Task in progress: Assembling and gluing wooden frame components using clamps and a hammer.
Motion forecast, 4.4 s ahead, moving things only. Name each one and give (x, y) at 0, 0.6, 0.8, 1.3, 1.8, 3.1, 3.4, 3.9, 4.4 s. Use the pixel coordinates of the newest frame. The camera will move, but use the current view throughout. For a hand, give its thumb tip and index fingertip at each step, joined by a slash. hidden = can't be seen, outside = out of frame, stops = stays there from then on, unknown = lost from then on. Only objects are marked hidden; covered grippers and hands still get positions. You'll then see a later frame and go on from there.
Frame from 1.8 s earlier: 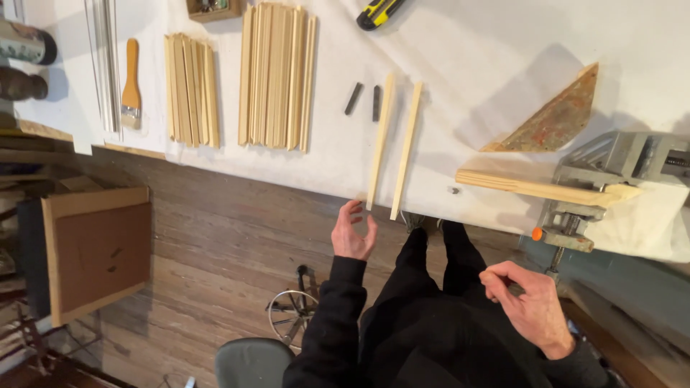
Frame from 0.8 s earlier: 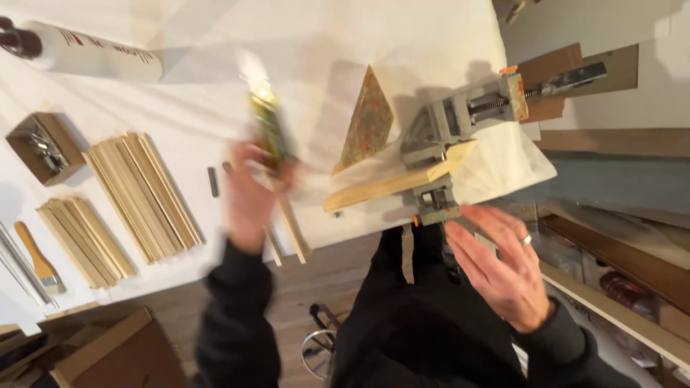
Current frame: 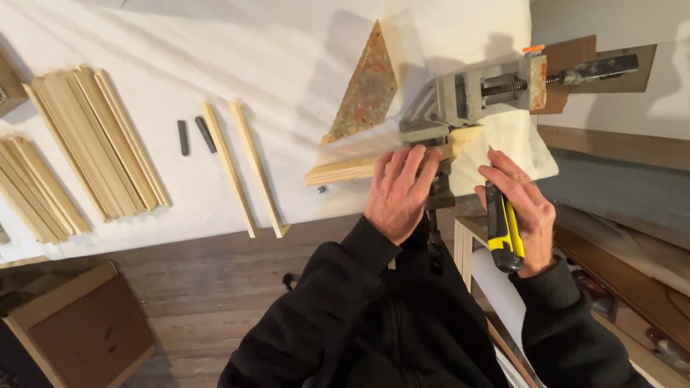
yellow and black utility knife: (501, 219) (483, 200) (482, 211) (492, 203) (492, 200) (481, 218) (506, 211) (524, 210) (531, 220)
left hand: (423, 182)/(434, 148) (414, 180)/(425, 156) (414, 180)/(425, 155) (415, 181)/(427, 156) (417, 181)/(427, 156) (414, 178)/(422, 159) (414, 178)/(426, 156) (419, 182)/(425, 156) (435, 237)/(432, 229)
right hand: (479, 191)/(482, 164) (468, 179)/(466, 154) (467, 198)/(462, 162) (480, 178)/(475, 153) (478, 176)/(472, 151) (474, 190)/(456, 173) (482, 199)/(460, 179) (478, 211)/(470, 188) (498, 226)/(484, 205)

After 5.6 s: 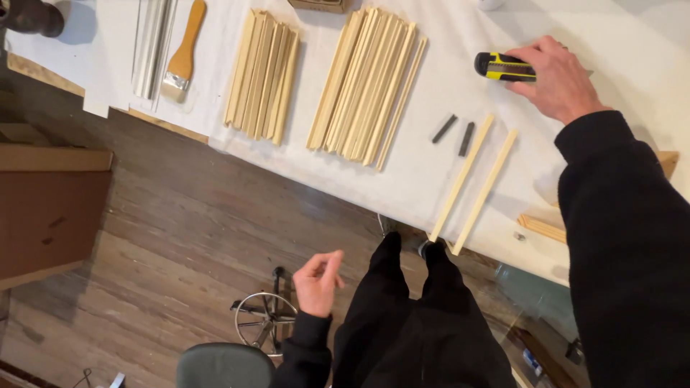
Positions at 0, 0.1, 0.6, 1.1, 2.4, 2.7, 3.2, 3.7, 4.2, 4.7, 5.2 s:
L-shaped wooden frame piece: (463, 178) (463, 178) (478, 147) (404, 217) (318, 317) (318, 333) (317, 346) (304, 347) (319, 371) (332, 368) (329, 366)
white glue bottle with brown nozzle: (491, 4) (491, 4) (491, 4) (491, 4) outside outside outside outside outside outside outside
left hand: (339, 253)/(339, 255) (364, 244)/(363, 256) (470, 179)/(470, 160) (400, 227)/(403, 212) (437, 287)/(427, 266) (459, 310)/(449, 282) (476, 323)/(460, 291) (438, 309)/(424, 286) (459, 332)/(446, 308) (490, 344)/(478, 317) (493, 341)/(478, 310)
right hand: (509, 86)/(511, 58) (513, 86)/(516, 53) (559, 50)/(553, 46) outside/(478, 13) outside outside outside outside outside outside outside

